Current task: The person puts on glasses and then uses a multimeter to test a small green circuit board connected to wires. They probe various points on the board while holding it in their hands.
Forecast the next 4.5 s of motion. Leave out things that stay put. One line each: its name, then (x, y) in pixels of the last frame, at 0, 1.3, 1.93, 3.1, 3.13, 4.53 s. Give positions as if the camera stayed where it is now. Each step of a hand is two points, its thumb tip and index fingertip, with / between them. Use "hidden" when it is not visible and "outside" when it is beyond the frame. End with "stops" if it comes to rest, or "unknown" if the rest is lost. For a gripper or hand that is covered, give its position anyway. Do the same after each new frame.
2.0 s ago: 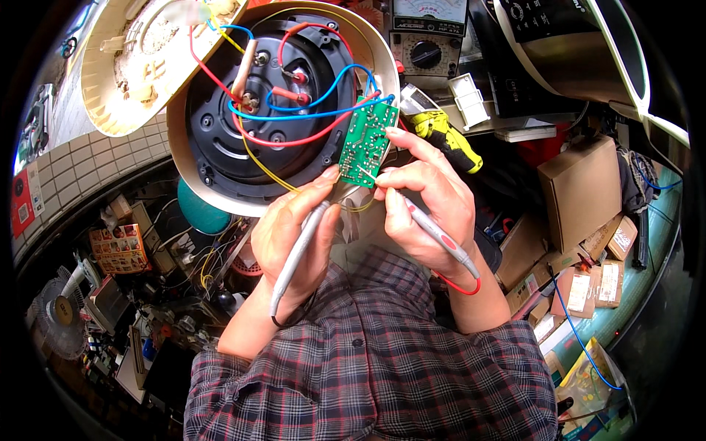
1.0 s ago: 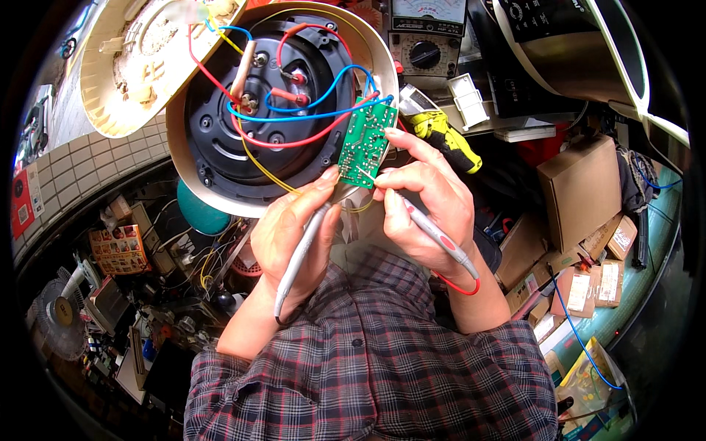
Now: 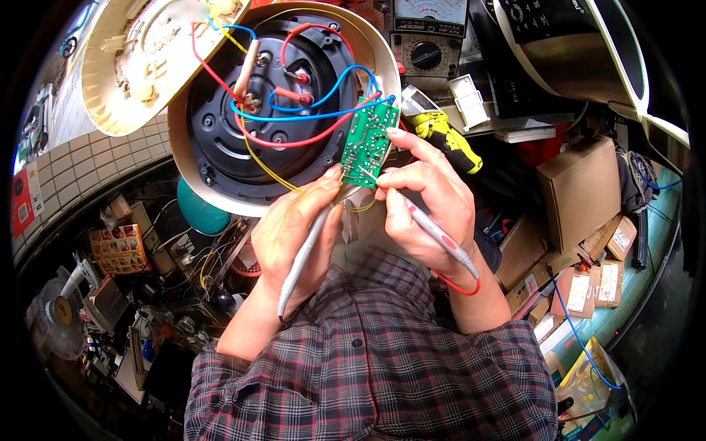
gray multimeter probe with red lead: (438, 234) (430, 230) (423, 233) (419, 235) (419, 235) (439, 233)
right hand: (392, 189)/(384, 180) (388, 192)/(385, 183) (374, 208)/(371, 190) (371, 208)/(370, 188) (372, 208)/(370, 188) (390, 194)/(388, 182)

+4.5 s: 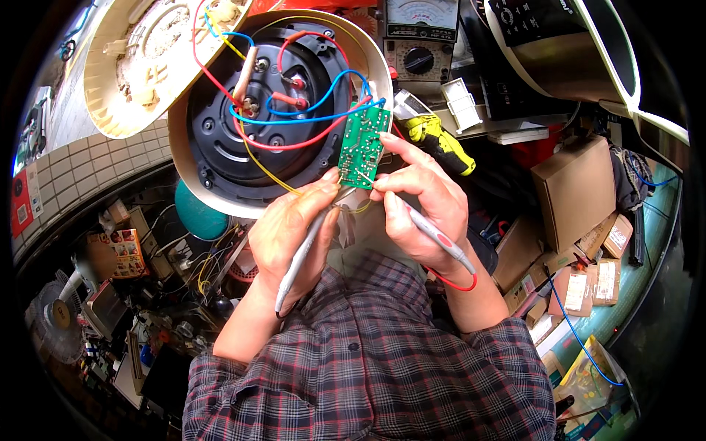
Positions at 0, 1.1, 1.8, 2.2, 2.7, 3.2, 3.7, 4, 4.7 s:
small green circuit board: (363, 147) (358, 152) (360, 150) (356, 149) (354, 150) (365, 147) (369, 153) (369, 153) (379, 164)
gray multimeter probe with red lead: (434, 233) (426, 232) (430, 232) (429, 233) (428, 232) (433, 233) (449, 191) (435, 150) (446, 140)
gray multimeter probe with black lead: (302, 250) (301, 249) (302, 251) (300, 250) (298, 249) (302, 247) (267, 300) (292, 300) (345, 253)
left hand: (331, 206)/(331, 184) (330, 207)/(330, 189) (331, 208)/(330, 190) (324, 207)/(328, 190) (321, 207)/(325, 192) (333, 208)/(330, 185) (303, 257)/(302, 245) (330, 246)/(329, 207) (369, 214)/(339, 174)
right hand: (385, 195)/(382, 183) (379, 196)/(385, 184) (382, 197)/(385, 187) (384, 194)/(382, 187) (382, 193)/(382, 186) (387, 195)/(387, 183) (403, 155)/(410, 131) (389, 130)/(397, 158) (403, 129)/(412, 164)

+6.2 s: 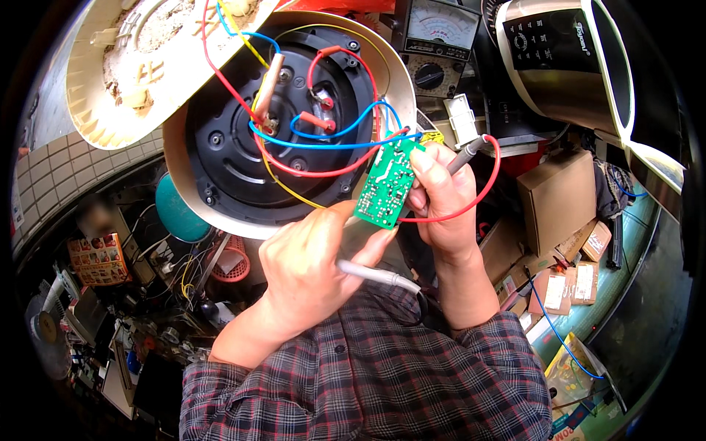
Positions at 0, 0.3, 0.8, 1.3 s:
small green circuit board: (388, 181) (388, 181) (385, 178) (376, 170)
gray multimeter probe with red lead: (457, 162) (457, 162) (454, 160) (435, 232)
gray multimeter probe with black lead: (362, 271) (362, 270) (362, 268) (342, 290)
left hand: (384, 233)/(356, 205) (383, 233)/(356, 205) (377, 233)/(351, 204) (358, 273)/(330, 237)
right hand: (416, 153)/(421, 185) (415, 153)/(420, 184) (412, 152)/(416, 182) (405, 229)/(416, 232)

